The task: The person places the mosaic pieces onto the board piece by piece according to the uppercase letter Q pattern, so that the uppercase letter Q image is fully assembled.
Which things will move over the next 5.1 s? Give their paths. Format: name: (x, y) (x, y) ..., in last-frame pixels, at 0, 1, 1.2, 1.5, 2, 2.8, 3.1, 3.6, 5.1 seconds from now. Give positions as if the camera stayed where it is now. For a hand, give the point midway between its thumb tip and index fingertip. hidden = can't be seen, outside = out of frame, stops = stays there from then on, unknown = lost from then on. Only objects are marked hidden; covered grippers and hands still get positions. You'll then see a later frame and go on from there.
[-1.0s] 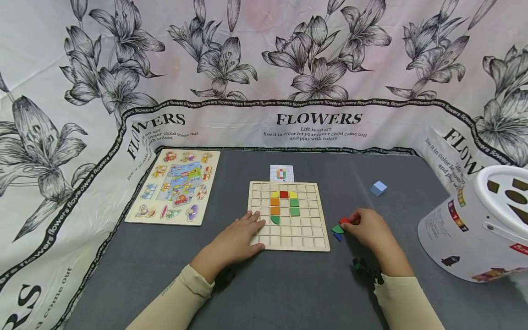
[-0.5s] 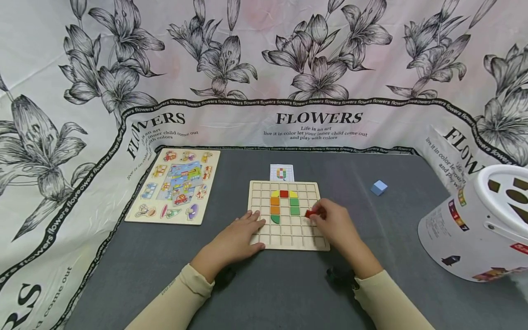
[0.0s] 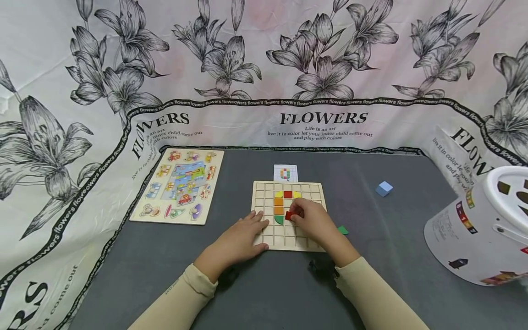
green quarter-circle mosaic piece: (342, 230) (342, 230) (342, 230) (342, 230) (342, 230) (310, 222) (299, 219) stops
right hand: (294, 216) (305, 209) (330, 206) (346, 225) (344, 230) (313, 218) (302, 216) (307, 219) unknown

